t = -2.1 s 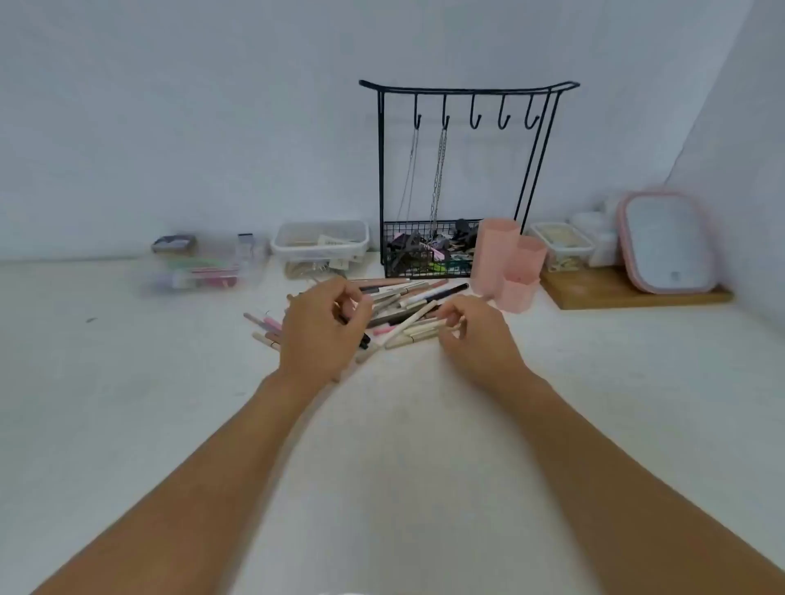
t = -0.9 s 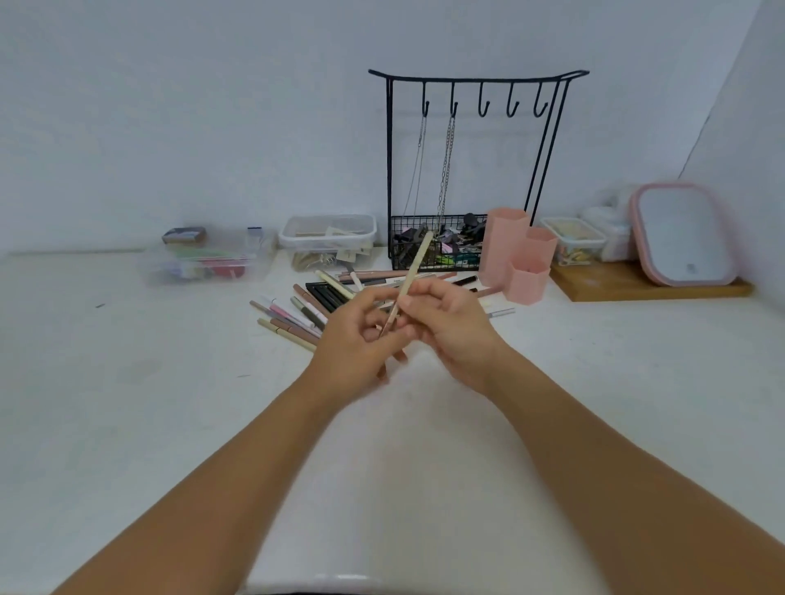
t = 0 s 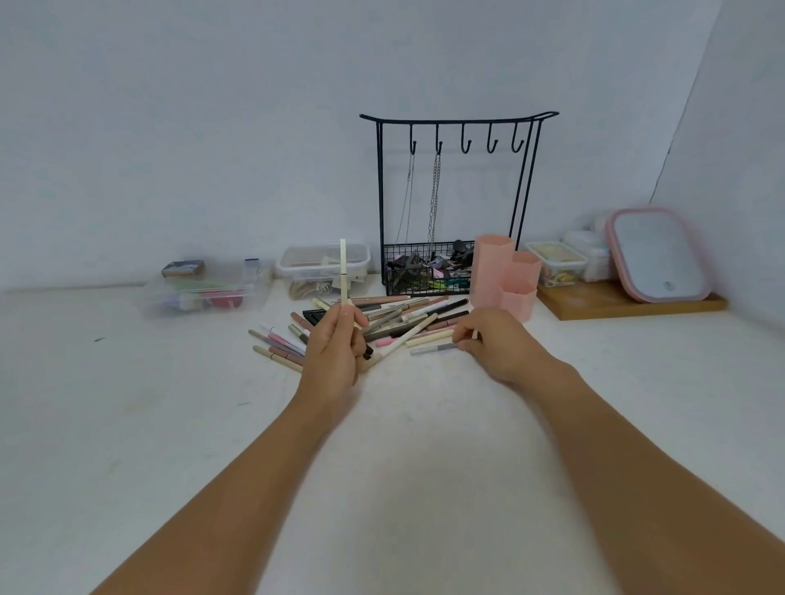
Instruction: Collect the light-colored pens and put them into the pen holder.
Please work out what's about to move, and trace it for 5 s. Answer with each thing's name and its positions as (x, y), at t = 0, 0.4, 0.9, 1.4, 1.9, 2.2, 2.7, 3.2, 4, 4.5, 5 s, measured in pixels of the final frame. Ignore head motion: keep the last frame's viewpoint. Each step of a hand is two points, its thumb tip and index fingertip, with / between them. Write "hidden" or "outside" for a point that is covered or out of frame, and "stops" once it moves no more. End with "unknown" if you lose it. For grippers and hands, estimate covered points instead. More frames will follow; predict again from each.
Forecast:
beige pen: (343, 277) (373, 286) (371, 277) (374, 276) (366, 279) hidden hidden hidden hidden hidden hidden
gray and silver pen: (446, 347) (403, 290) (364, 289) (368, 290) (360, 294) (378, 301) (324, 284) (321, 283) (307, 281) (336, 292) (359, 289)
cream pen: (432, 337) (432, 337) (432, 337) (435, 341) (427, 308) (394, 310) (334, 293) (329, 290) (326, 286) (343, 299) (347, 300)
white pen with beige cap: (402, 340) (402, 340) (402, 340) (402, 340) (402, 340) (396, 342) (386, 345) (407, 284) (337, 330) (355, 297) (372, 294)
pink-capped pen: hidden hidden hidden hidden (446, 337) (446, 337) (446, 337) (446, 337) (431, 361) (427, 289) (376, 291)
left hand: (344, 307)/(365, 329) (392, 345)/(386, 338) (375, 313)/(370, 341) (381, 315)/(367, 347) (382, 319)/(374, 344) (398, 344)/(391, 344) (352, 321)/(360, 320) (343, 300)/(339, 338) (342, 302)/(363, 340) (371, 311)/(357, 339) (406, 310)/(398, 337)
right hand: (461, 341)/(456, 346) (397, 312)/(394, 310) (491, 301)/(491, 291) (472, 321)/(475, 315) (441, 321)/(440, 326) (391, 325)/(388, 320) (412, 344)/(387, 328) (421, 307)/(415, 309) (430, 340)/(433, 332) (436, 320)/(435, 324) (386, 350)/(377, 343)

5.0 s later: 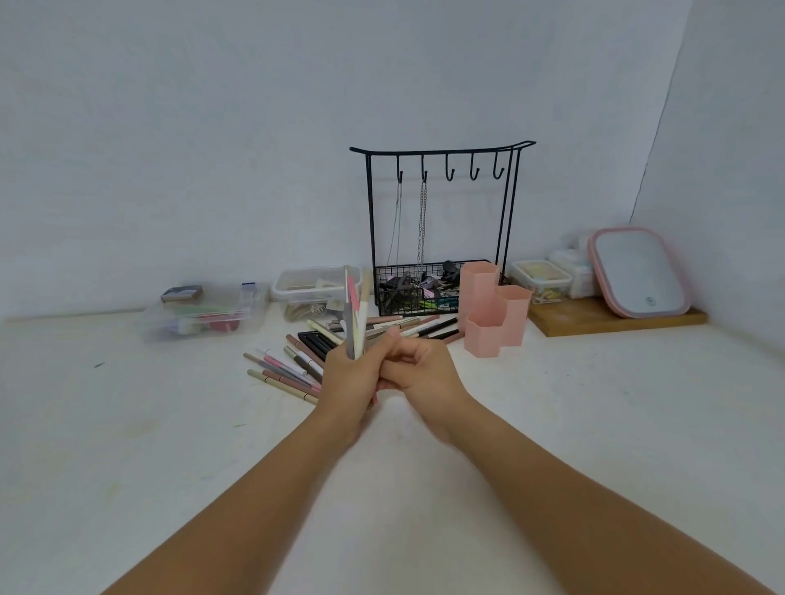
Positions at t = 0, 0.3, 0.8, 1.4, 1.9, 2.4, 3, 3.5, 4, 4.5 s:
gray and silver pen: (348, 313) (324, 307) hidden hidden hidden hidden hidden hidden hidden hidden
cream pen: (337, 324) (339, 325) (357, 326) (363, 330) hidden hidden hidden hidden hidden hidden
white pen with beige cap: (362, 317) (322, 329) (342, 325) (348, 322) (347, 324) (332, 321) (333, 320) (359, 325) (333, 319) (327, 324)
pink-capped pen: (356, 319) (345, 353) (334, 329) (345, 327) (348, 330) (329, 328) (337, 326) (367, 331) (334, 329) (324, 328)
rose-brown pen: (412, 356) (412, 356) (420, 363) (401, 318) (364, 335) (354, 328) (353, 323) hidden hidden hidden
black pen: (435, 336) (435, 336) (435, 336) hidden hidden (411, 347) (411, 322) (374, 319) (352, 310) (339, 310)
left hand: (395, 331)/(387, 358) (364, 334)/(373, 374) (385, 339)/(366, 370) (403, 347)/(392, 371) (386, 355)/(380, 381) (380, 338)/(358, 369) (380, 329)/(366, 366) (398, 356)/(380, 373) (379, 338)/(359, 367) (372, 331)/(360, 362)
right hand: (376, 370)/(367, 364) (414, 342)/(408, 335) (429, 356)/(421, 361) (400, 316)/(394, 315) (369, 344)/(362, 332) (430, 352)/(427, 329) (414, 323)/(415, 328) (373, 335)/(365, 334) (415, 355)/(420, 318) (426, 352)/(426, 356)

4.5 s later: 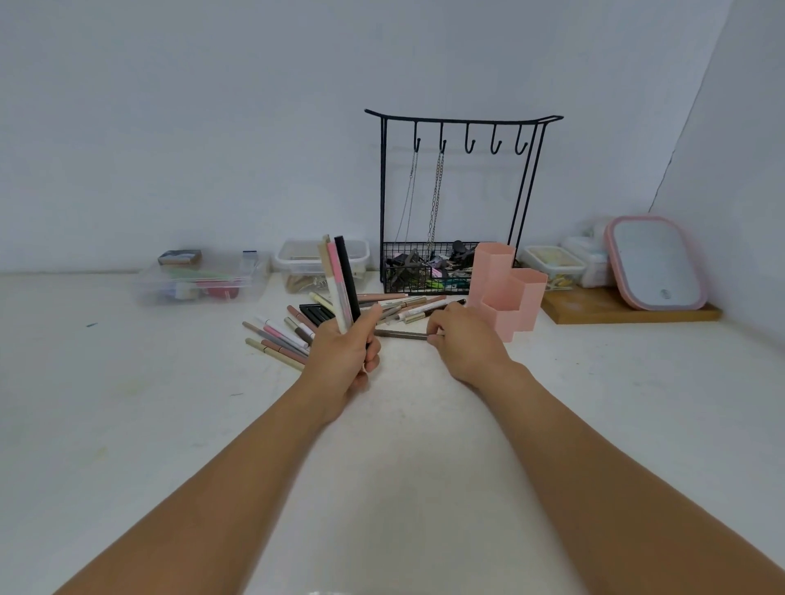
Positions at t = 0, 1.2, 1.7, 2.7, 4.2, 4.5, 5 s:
pink-capped pen: (341, 288) (325, 288) (329, 285) (350, 293) (335, 287) (350, 291) (344, 289)
black pen: (347, 280) (332, 277) (340, 285) (359, 293) (345, 289) (359, 294) (353, 297)
dark brown pen: (407, 335) (342, 292) (335, 289) (356, 290) hidden hidden hidden
black pen with gold cap: (433, 312) (433, 312) (427, 311) (362, 292) (342, 285) (358, 293) (359, 291)
white pen with clear cap: (421, 309) (421, 309) (421, 309) hidden (411, 284) (382, 287) (371, 305)
left hand: (379, 305)/(365, 336) (365, 300)/(374, 323) (381, 311)/(358, 338) (406, 332)/(381, 341) (382, 300)/(385, 332) (404, 312)/(394, 344) (399, 323)/(387, 343)
right hand: (432, 332)/(431, 336) (410, 324)/(401, 314) (430, 332)/(420, 314) (377, 286)/(373, 278) (414, 264)/(406, 269) (380, 282)/(376, 282) (392, 294)/(380, 290)

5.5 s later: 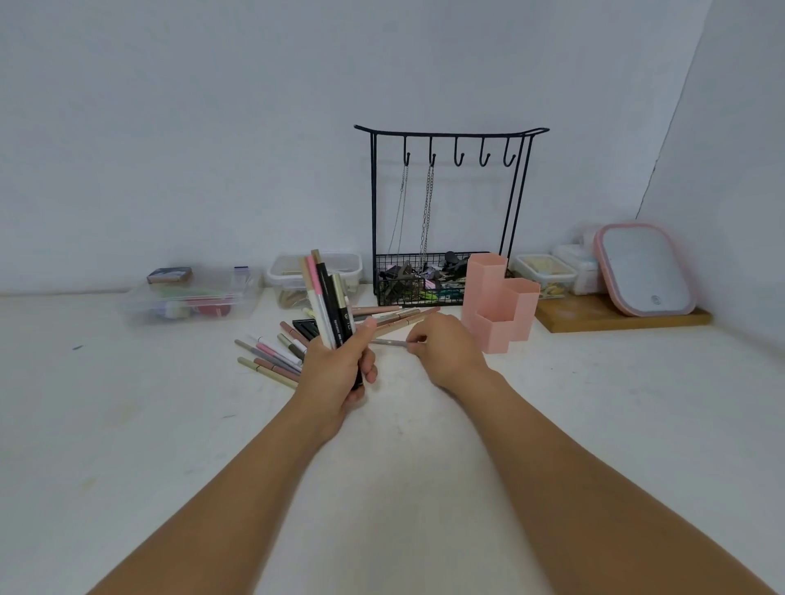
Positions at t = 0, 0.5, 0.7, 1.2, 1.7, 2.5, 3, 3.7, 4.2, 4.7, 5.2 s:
white pen with beige cap: (316, 312) (302, 304) (307, 304) hidden hidden hidden hidden hidden hidden hidden hidden
pink-capped pen: (321, 303) (308, 301) (314, 299) (290, 304) (283, 301) (284, 296) (322, 299) (275, 285) (263, 294) (257, 292) (266, 288)
black pen: (332, 308) (320, 304) (325, 303) (302, 305) (294, 305) (297, 299) (331, 304) (287, 293) (274, 299) (274, 297) (285, 291)
gray pen: (395, 343) (372, 294) (362, 294) (327, 295) (308, 286) (313, 283) (348, 296) (291, 275) (283, 275) (274, 275) (283, 268)
slim gold pen: hidden hidden hidden hidden (371, 340) (389, 358) (368, 312) (300, 278) (286, 289) (288, 282) (304, 274)
white pen with gray cap: hidden hidden hidden hidden (381, 317) (381, 317) (381, 317) (381, 317) (382, 319) (319, 264) (304, 286)
left hand: (374, 317)/(368, 339) (374, 313)/(364, 338) (380, 315)/(371, 335) (351, 299)/(363, 323) (354, 313)/(347, 338) (349, 306)/(332, 339) (388, 326)/(371, 342) (338, 301)/(335, 330) (324, 309)/(321, 341) (338, 293)/(331, 330) (331, 314)/(323, 340)
right hand: (411, 342)/(407, 348) (368, 319)/(365, 315) (363, 318)/(359, 318) (360, 311)/(344, 316) (387, 345)/(377, 330) (390, 353)/(381, 356) (375, 285)/(372, 281) (380, 326)/(381, 330) (374, 331)/(369, 347) (331, 324)/(321, 321) (321, 348)/(323, 347)

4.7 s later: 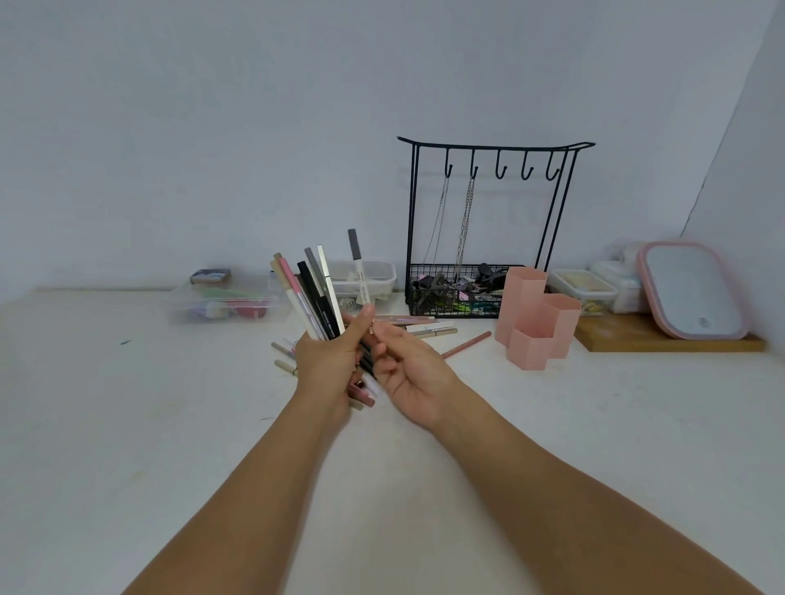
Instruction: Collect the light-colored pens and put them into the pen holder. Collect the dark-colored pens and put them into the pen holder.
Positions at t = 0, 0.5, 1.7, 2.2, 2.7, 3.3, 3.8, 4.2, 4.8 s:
pink pen holder: (536, 318) (536, 318) (536, 318) (536, 318) (536, 318) (524, 330) (518, 340) stops
pink-capped pen: (300, 298) (313, 294) (336, 299) (435, 322) (591, 333) (577, 351) (606, 245) (561, 277) (578, 306)
black pen: (316, 303) (327, 298) (354, 311) (421, 336) hidden hidden hidden hidden hidden
gray pen: (318, 282) (326, 275) (359, 289) hidden hidden hidden hidden hidden hidden
slim gold pen: (331, 290) (346, 281) (369, 292) hidden hidden hidden hidden hidden hidden
white pen with gray cap: (361, 272) (346, 294) (376, 304) hidden hidden hidden hidden hidden hidden
slim silver-gray pen: (423, 331) (423, 331) (407, 298) (434, 319) hidden hidden hidden hidden hidden
left hand: (381, 302)/(369, 339) (371, 323)/(360, 348) (413, 334)/(397, 339) (447, 361)/(443, 356) (498, 397)/(485, 369) (472, 370)/(475, 367) (468, 362)/(469, 344) stops
right hand: (369, 332)/(358, 329) (360, 356)/(361, 355) (394, 366)/(382, 349) (425, 351)/(421, 324) (528, 322)/(530, 338) (541, 357)/(544, 360) (555, 246)/(560, 246) (522, 292)/(524, 296) (525, 322)/(525, 310)

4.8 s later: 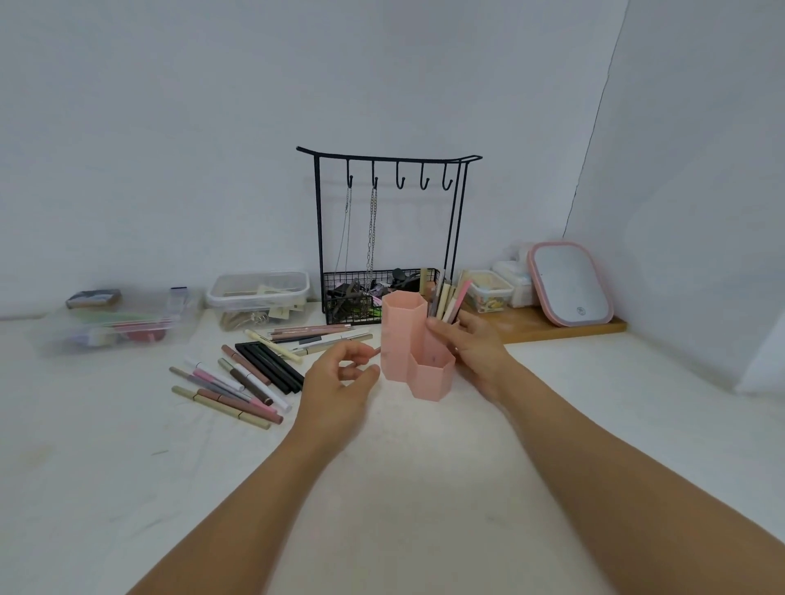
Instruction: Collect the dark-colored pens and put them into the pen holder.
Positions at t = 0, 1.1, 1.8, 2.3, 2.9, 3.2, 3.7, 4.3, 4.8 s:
pink pen holder: (418, 345) (433, 339) stops
black pen: (281, 362) (270, 366) (237, 326) (171, 319) (183, 326) (180, 320) stops
pale yellow pen: (275, 346) (275, 346) (275, 346) (275, 346) (273, 348) (254, 302) (214, 325) (204, 304) (199, 307)
left hand: (373, 366)/(374, 353) (244, 371)/(244, 370) (253, 333)/(264, 358) (200, 332)/(220, 346) (206, 340)/(217, 342) (212, 324)/(221, 343) (217, 320)/(225, 343) (211, 328)/(223, 344) (213, 327)/(214, 353)
right hand: (428, 324)/(429, 313) (298, 373)/(303, 383) (277, 358)/(273, 367) (306, 343)/(306, 342) (302, 356)/(297, 360) (285, 333)/(287, 329) (233, 375)/(232, 378) (319, 376)/(313, 381) (310, 386)/(313, 389)

